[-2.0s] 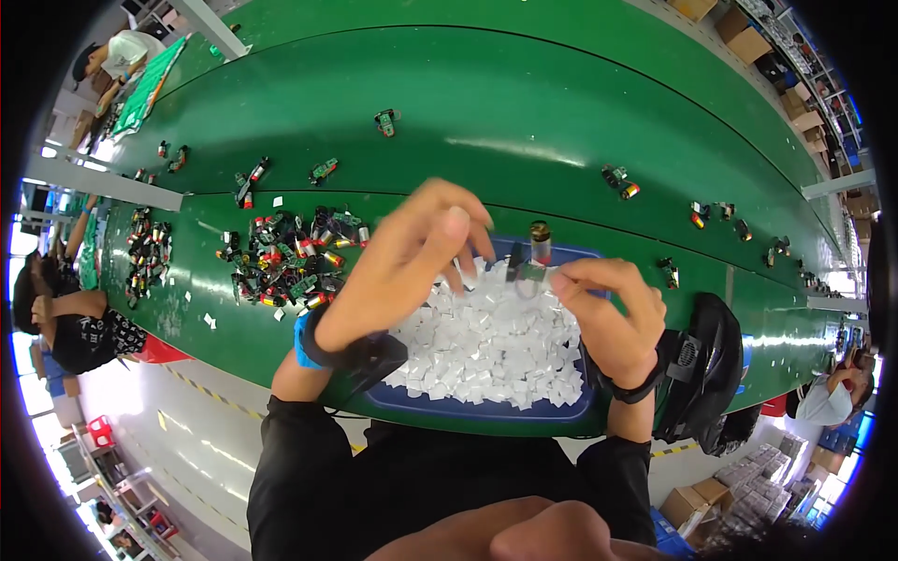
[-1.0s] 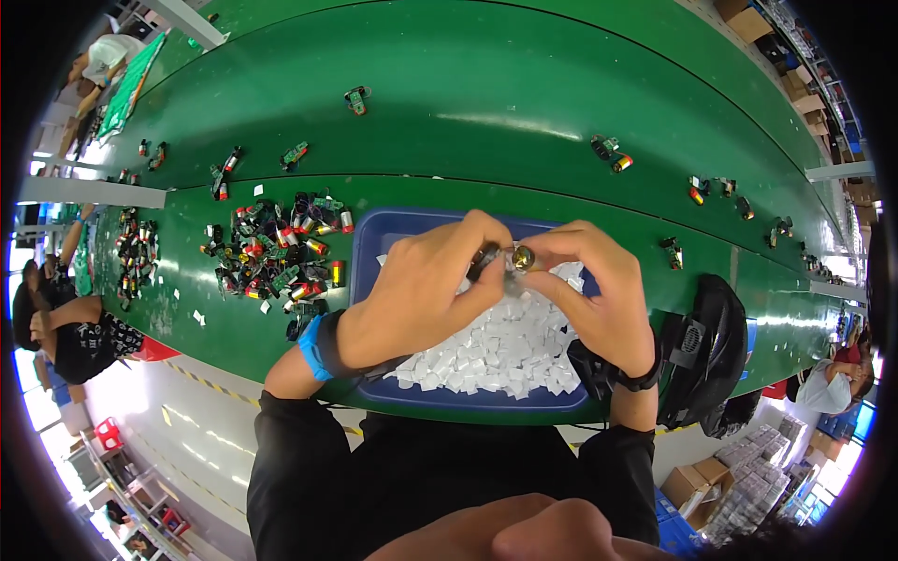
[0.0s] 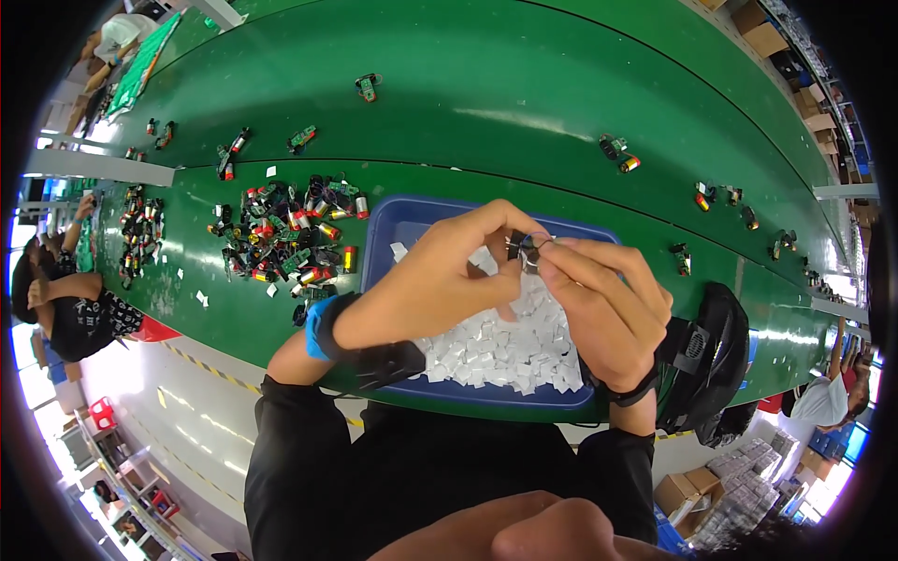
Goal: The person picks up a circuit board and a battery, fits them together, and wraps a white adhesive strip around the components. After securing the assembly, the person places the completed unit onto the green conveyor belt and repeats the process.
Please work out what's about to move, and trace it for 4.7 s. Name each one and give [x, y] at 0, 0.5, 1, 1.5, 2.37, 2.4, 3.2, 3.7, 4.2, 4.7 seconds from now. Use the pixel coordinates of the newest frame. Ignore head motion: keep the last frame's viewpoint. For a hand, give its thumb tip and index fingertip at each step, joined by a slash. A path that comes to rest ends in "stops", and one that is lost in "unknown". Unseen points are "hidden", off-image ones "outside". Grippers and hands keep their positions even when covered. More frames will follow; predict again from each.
green circuit board with battery: [526, 248] [539, 233] [546, 245] [542, 242] [548, 241] [545, 233] [365, 83] stops
green circuit board with battery: [619, 153] [619, 153] [619, 153] [619, 153] [619, 153] [619, 153] [599, 148] [574, 255] [588, 231] [544, 222]
left hand: [517, 270]/[543, 240] [528, 260]/[546, 216] [524, 255]/[544, 222] [524, 252]/[546, 219] [515, 247]/[528, 227] [515, 233]/[524, 204] [559, 229]/[560, 219] [578, 246]/[568, 251] [580, 279]/[577, 247] [557, 240]/[543, 227]
right hand: [550, 284]/[551, 269] [577, 256]/[597, 241] [561, 263]/[560, 242] [557, 261]/[551, 239] [570, 259]/[561, 229] [568, 248]/[558, 220] [601, 155]/[603, 136] [596, 240]/[603, 237] [612, 255]/[617, 244] [600, 272]/[603, 254]

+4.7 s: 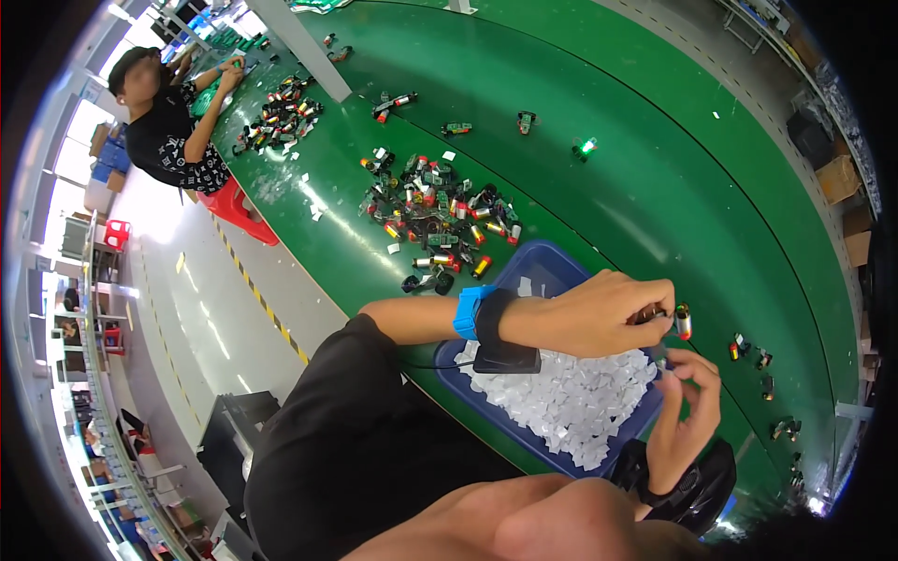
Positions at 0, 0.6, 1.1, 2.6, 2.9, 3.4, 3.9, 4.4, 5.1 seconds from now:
green circuit board with battery: [665, 318] [668, 359] [661, 350] [699, 342] [700, 355] [690, 348] [673, 352] [640, 225] [642, 184]
left hand: [663, 335]/[656, 323] [645, 365]/[647, 349] [644, 351]/[653, 344] [659, 351]/[685, 319] [648, 350]/[680, 326] [651, 351]/[671, 328] [646, 353]/[648, 344] [590, 197]/[584, 161] [525, 216]/[531, 201]
right hand: [673, 373]/[681, 361] [657, 374]/[677, 351] [655, 362]/[674, 360] [671, 373]/[691, 367] [665, 366]/[679, 352] [667, 360]/[683, 344] [638, 364]/[665, 337] [645, 364]/[669, 336] [647, 369]/[664, 349]

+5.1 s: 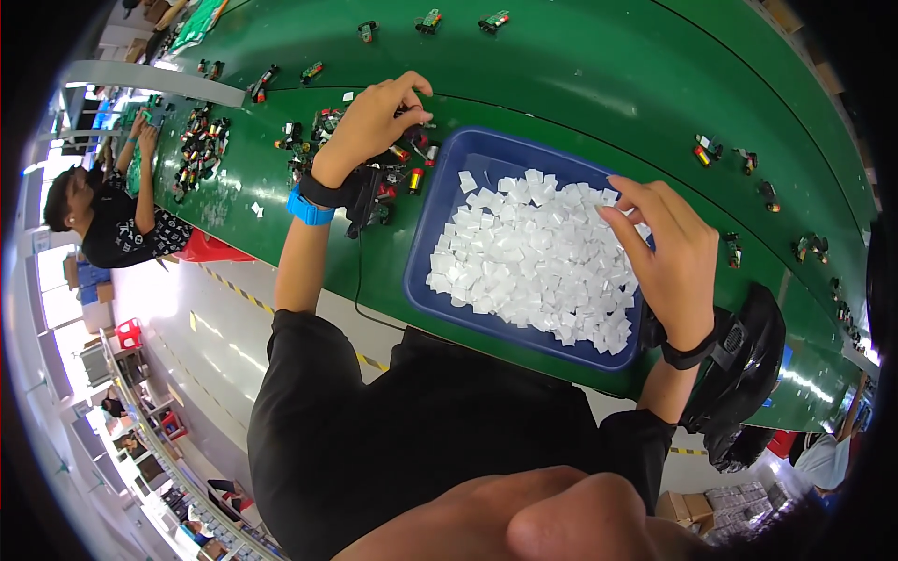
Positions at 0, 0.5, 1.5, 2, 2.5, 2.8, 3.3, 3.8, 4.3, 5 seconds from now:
green circuit board with battery: [410, 123] [647, 184] [629, 148] [613, 199] [581, 213] [579, 202] [572, 207] [579, 199] [596, 192] [605, 205]
left hand: [429, 115]/[428, 98] [598, 196]/[602, 170] [595, 190]/[607, 167] [576, 223]/[586, 208] [560, 226]/[565, 223] [567, 191]/[585, 200] [562, 235]/[591, 221] [566, 241]/[594, 217] [574, 229]/[594, 197] [579, 218]/[601, 194]
right hand: [612, 214]/[621, 185] [626, 208]/[636, 185] [624, 213]/[633, 200] [614, 211]/[614, 188] [585, 249]/[595, 236] [586, 250]/[593, 249] [589, 264]/[586, 243] [593, 241]/[598, 233] [588, 254]/[607, 234] [596, 240]/[596, 222]

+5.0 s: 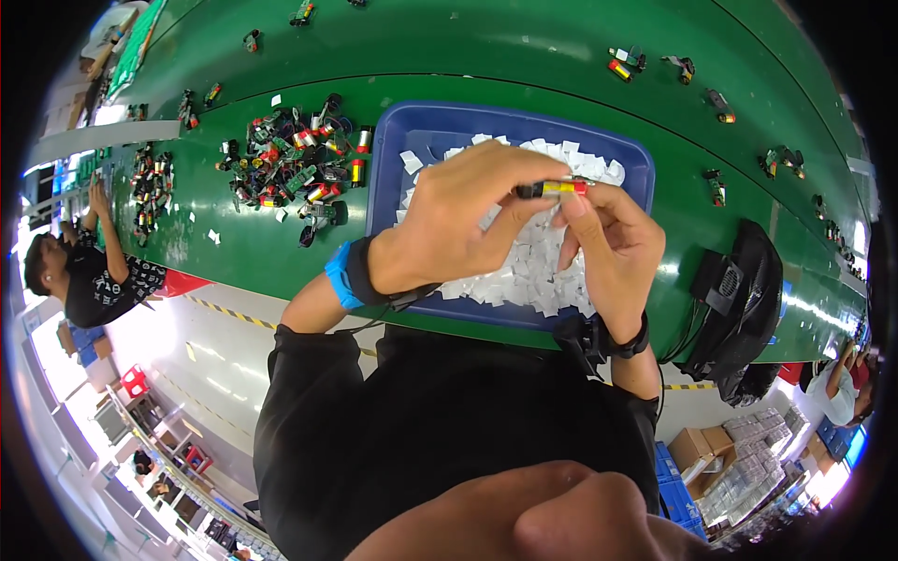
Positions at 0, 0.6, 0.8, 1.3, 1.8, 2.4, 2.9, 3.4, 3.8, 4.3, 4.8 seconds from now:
green circuit board with battery: [553, 188] [370, 51] stops
green circuit board with battery: [363, 139] [363, 139] [356, 144] [506, 204] [528, 198] [539, 201] [545, 206] [522, 209] [501, 205] [531, 202] [522, 213]
left hand: [538, 186]/[559, 155] [367, 136]/[371, 108] [362, 144]/[361, 116] [517, 205]/[516, 157] [527, 233]/[544, 178] [520, 228]/[535, 186] [526, 241]/[534, 199] [505, 204]/[513, 198] [511, 178]/[518, 184] [526, 200]/[525, 185] [526, 187]/[532, 189]
right hand: [562, 207]/[560, 186] [558, 234]/[565, 187] [547, 235]/[551, 194] [533, 226]/[541, 177] [542, 223]/[545, 183] [554, 205]/[548, 172] [556, 213]/[559, 181] [539, 229]/[544, 202] [537, 225]/[533, 206] [552, 217]/[557, 214] [540, 230]/[541, 218]

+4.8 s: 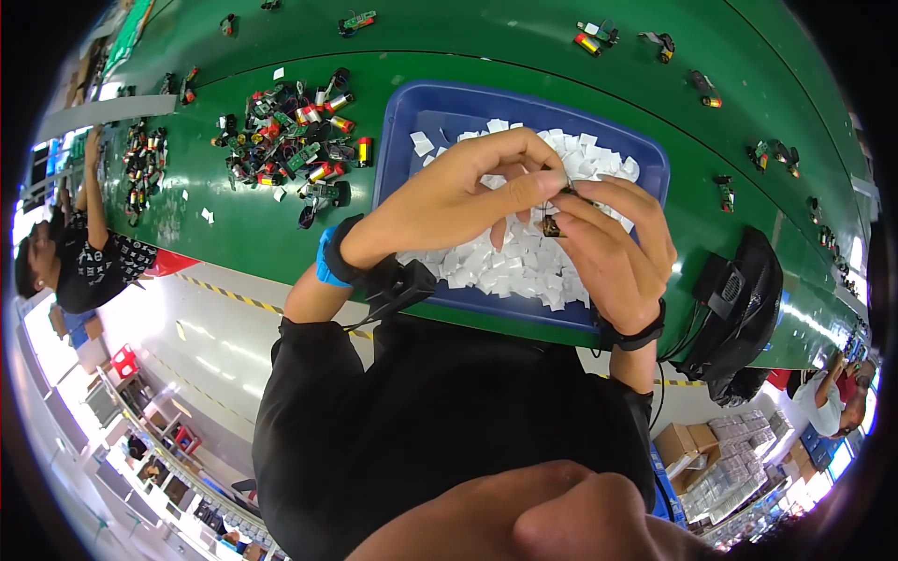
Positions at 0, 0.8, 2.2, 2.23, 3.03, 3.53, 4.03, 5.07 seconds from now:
green circuit board with battery: [558, 208] [552, 177] [588, 180] [586, 181] [558, 112] [492, 63] [416, 22] [416, 22]
green circuit board with battery: [593, 38] [593, 38] [593, 38] [593, 38] [593, 38] [554, 23] [559, 37] [586, 167]
left hand: [556, 178]/[559, 181] [546, 206]/[566, 171] [552, 195]/[570, 160] [553, 190]/[567, 157] [533, 105]/[525, 105] [558, 17]/[563, 0] [563, 33]/[549, 21] [548, 216]/[557, 125]
right hand: [562, 224]/[568, 212] [580, 203]/[574, 186] [581, 198]/[573, 186] [581, 198]/[575, 185] [570, 201]/[575, 191] [559, 213]/[559, 208] [589, 175]/[605, 146] [608, 192]/[613, 188]

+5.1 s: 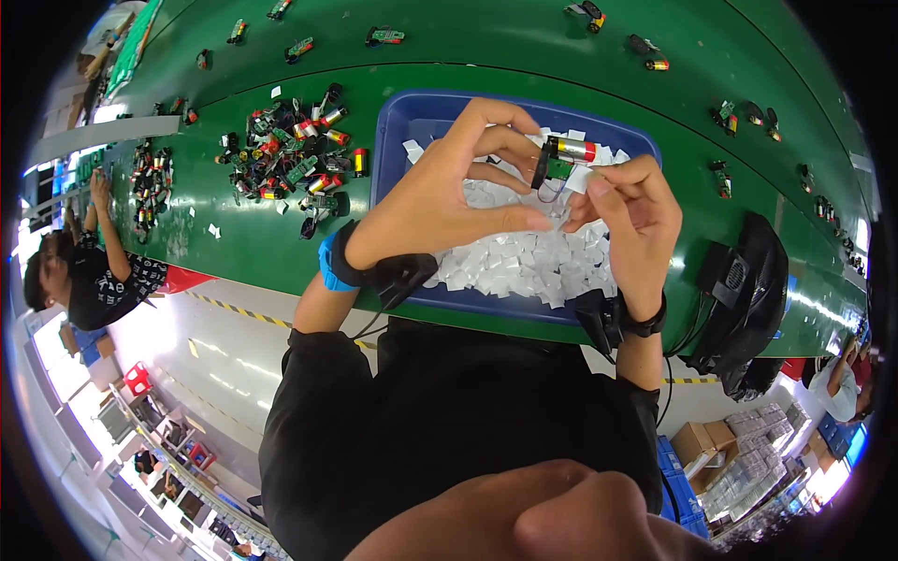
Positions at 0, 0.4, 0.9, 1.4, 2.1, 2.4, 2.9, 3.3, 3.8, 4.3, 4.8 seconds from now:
green circuit board with battery: [563, 157] [548, 159] [540, 160] [534, 168] [549, 185] [552, 200] [552, 215] [541, 215] [515, 207] [533, 196] [539, 186]
left hand: [534, 211]/[534, 121] [536, 207]/[536, 159] [526, 201]/[527, 162] [520, 225]/[520, 172] [526, 228]/[540, 179] [518, 218]/[533, 192] [528, 228]/[539, 208] [514, 213]/[530, 205] [510, 170]/[546, 186] [525, 207]/[546, 183] [542, 212]/[548, 180]
right hand: [593, 182]/[598, 178] [571, 199]/[581, 184] [558, 209]/[569, 197] [565, 204]/[573, 194] [568, 193]/[570, 157] [553, 216]/[562, 174] [554, 233]/[560, 203] [546, 236]/[549, 213] [539, 230]/[538, 222] [553, 221]/[553, 211] [556, 200]/[564, 196]

